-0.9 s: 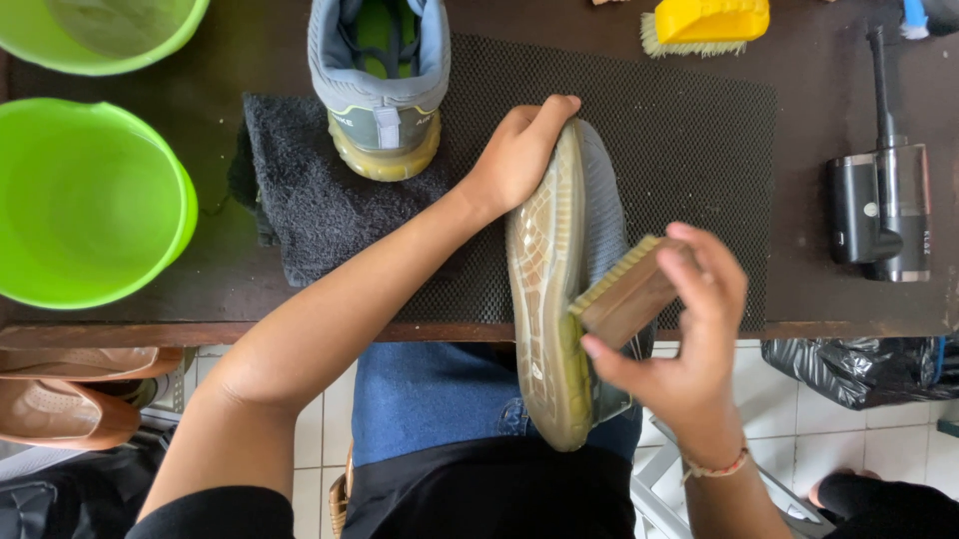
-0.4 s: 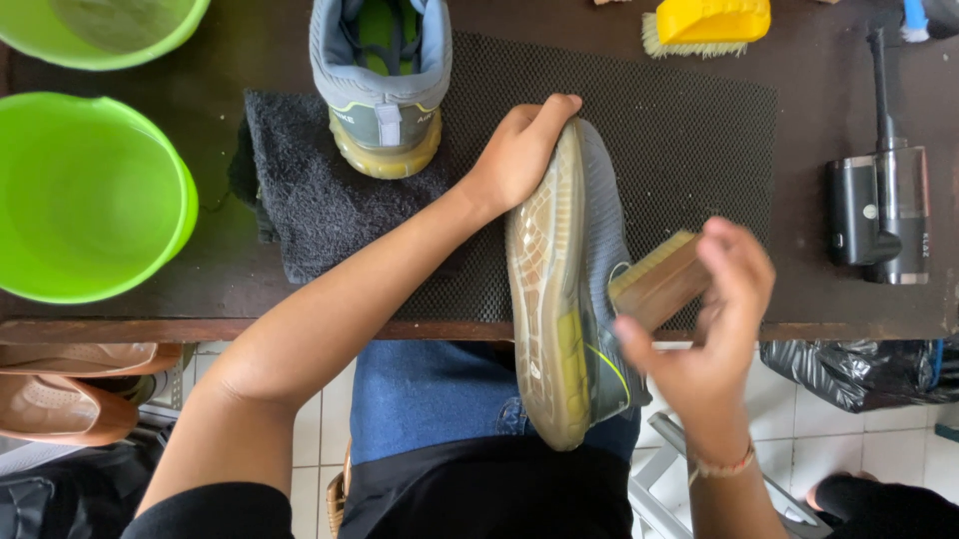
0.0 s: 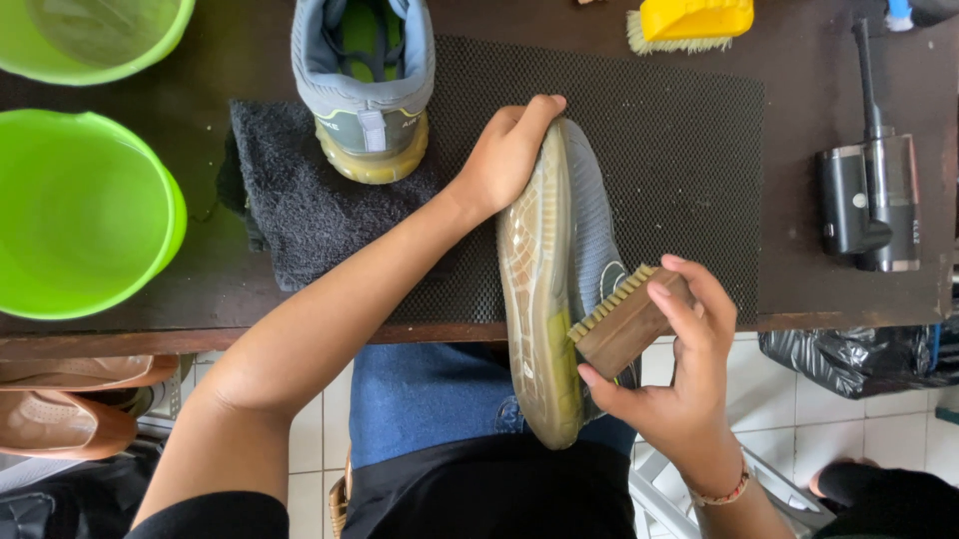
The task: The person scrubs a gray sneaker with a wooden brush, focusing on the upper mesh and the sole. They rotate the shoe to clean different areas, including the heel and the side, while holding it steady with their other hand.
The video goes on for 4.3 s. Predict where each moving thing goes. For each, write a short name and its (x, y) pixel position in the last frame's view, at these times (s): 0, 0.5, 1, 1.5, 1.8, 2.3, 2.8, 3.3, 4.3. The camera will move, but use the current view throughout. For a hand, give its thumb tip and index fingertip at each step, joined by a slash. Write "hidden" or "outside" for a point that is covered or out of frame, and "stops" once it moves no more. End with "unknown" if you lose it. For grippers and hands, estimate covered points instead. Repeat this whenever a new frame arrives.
wooden scrub brush: (625, 322) (678, 310) (661, 342) (651, 349) (643, 340) (654, 299) (644, 288) (625, 287) (645, 218)
right hand: (583, 365)/(656, 287) (637, 338)/(722, 267) (636, 388)/(698, 293) (643, 418)/(686, 299) (621, 404)/(672, 290) (625, 340)/(684, 250) (613, 332)/(677, 239) (597, 332)/(660, 235) (617, 251)/(678, 171)

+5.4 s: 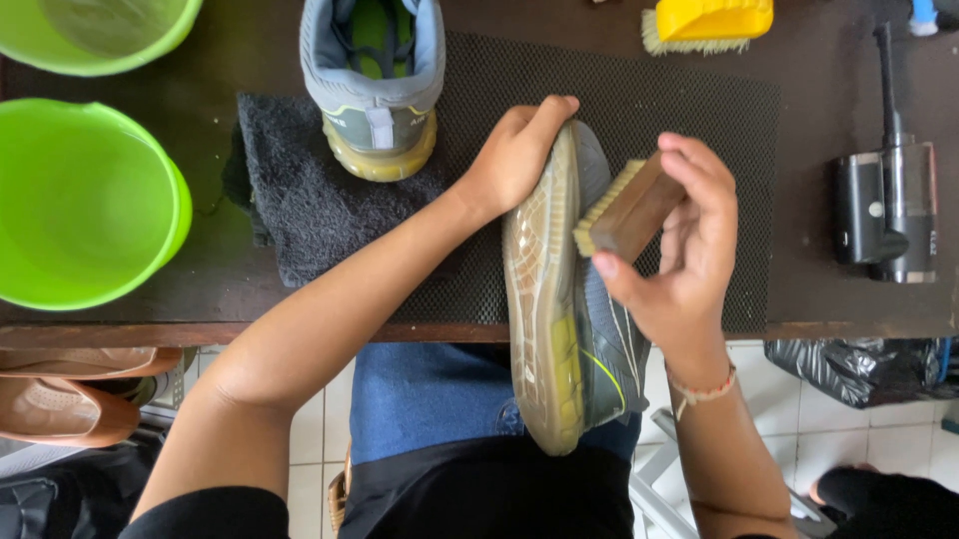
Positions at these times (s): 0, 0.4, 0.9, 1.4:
wooden scrub brush: (629, 208) (654, 162) (629, 161) (643, 110)
right hand: (602, 252)/(667, 159) (628, 188)/(692, 117) (604, 202)/(667, 110) (620, 131)/(682, 62)

